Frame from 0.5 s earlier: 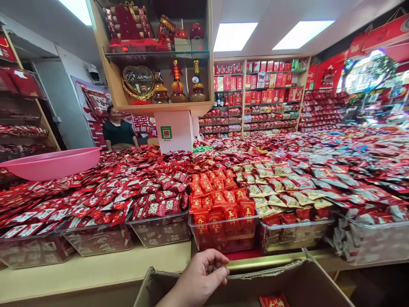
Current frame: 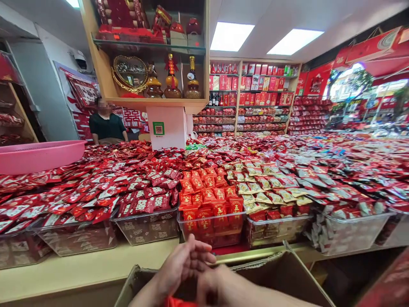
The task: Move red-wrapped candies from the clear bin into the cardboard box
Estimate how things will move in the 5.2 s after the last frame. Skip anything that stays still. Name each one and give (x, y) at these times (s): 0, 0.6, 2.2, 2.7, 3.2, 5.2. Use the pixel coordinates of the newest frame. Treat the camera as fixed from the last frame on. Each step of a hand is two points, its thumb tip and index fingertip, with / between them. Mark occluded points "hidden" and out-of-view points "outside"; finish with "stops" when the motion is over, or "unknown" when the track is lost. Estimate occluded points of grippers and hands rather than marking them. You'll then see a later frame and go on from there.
red candy packet with gold lettering: (179, 303) (210, 260) (196, 195) hidden hidden hidden
red candy packet with gold lettering: hidden hidden hidden hidden (202, 295) (186, 192)
left hand: (196, 235)/(211, 252) (209, 243)/(221, 250) (202, 189)/(197, 195) unknown
right hand: outside/(196, 304) (217, 240)/(220, 247) (210, 293)/(207, 296) unknown

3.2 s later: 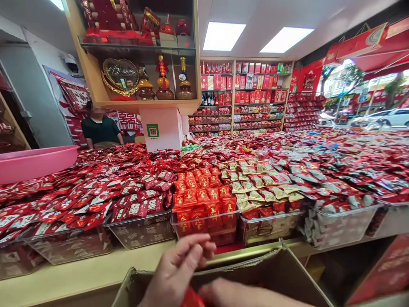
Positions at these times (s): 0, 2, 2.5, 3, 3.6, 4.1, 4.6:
red candy packet with gold lettering: (192, 298) (179, 194) hidden hidden hidden hidden hidden
red candy packet with gold lettering: hidden hidden hidden hidden (208, 266) (204, 257) (196, 256)
left hand: (202, 251)/(212, 244) (180, 186)/(180, 184) unknown

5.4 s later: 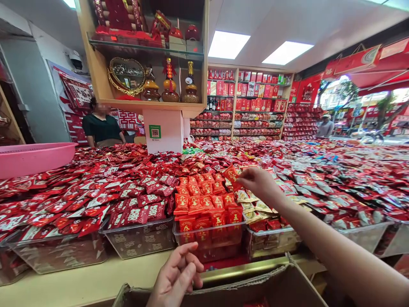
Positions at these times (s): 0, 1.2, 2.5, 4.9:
red candy packet with gold lettering: (233, 175) (226, 182) (217, 182) hidden
left hand: (192, 261)/(197, 246) (206, 285)/(209, 273) (206, 287)/(209, 277) (202, 265)/(207, 263)
right hand: (236, 182)/(239, 184) (230, 183)/(228, 183) (223, 189)/(221, 190) unknown

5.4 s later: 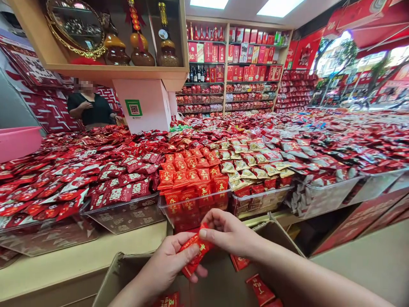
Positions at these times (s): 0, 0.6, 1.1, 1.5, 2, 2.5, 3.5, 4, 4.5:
red candy packet with gold lettering: (195, 251) (194, 239) (186, 239) (186, 239) (182, 239) (173, 215) (179, 155) hidden hidden
left hand: (204, 244)/(211, 242) (188, 226)/(192, 218) (189, 232)/(170, 203) (183, 226)/(167, 204) (188, 231)/(173, 207) (157, 217)/(173, 220) (180, 236)/(184, 237) (181, 238)/(184, 237) (173, 229)/(181, 235)
right hand: (202, 234)/(206, 235) (203, 256)/(199, 253) (198, 233)/(204, 231) (198, 243)/(205, 239) (199, 245)/(203, 244) (192, 217)/(188, 220) (180, 150)/(178, 153) unknown

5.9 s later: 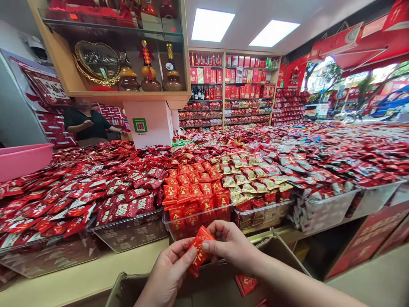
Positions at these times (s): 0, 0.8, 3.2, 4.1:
red candy packet with gold lettering: (199, 250) (188, 251) hidden hidden
left hand: (200, 250)/(202, 241) (169, 235)/(176, 252) (184, 249)/(190, 253) (190, 242)/(204, 245)
right hand: (202, 247)/(207, 242) (204, 260)/(201, 264) unknown

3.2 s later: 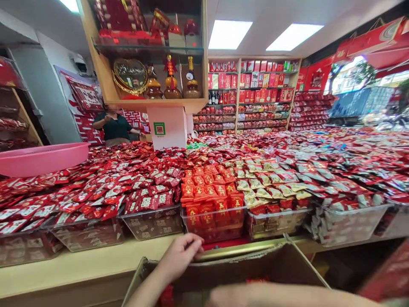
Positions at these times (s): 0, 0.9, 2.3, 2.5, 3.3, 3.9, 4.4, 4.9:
red candy packet with gold lettering: hidden (209, 260) (210, 241) (223, 196) (219, 184) stops
left hand: (200, 242)/(204, 247) (207, 235)/(219, 240) (192, 229)/(198, 221) (200, 234)/(207, 233) (208, 241)/(211, 244) (208, 242)/(209, 244) (212, 251)/(211, 248) (211, 247)/(215, 247)

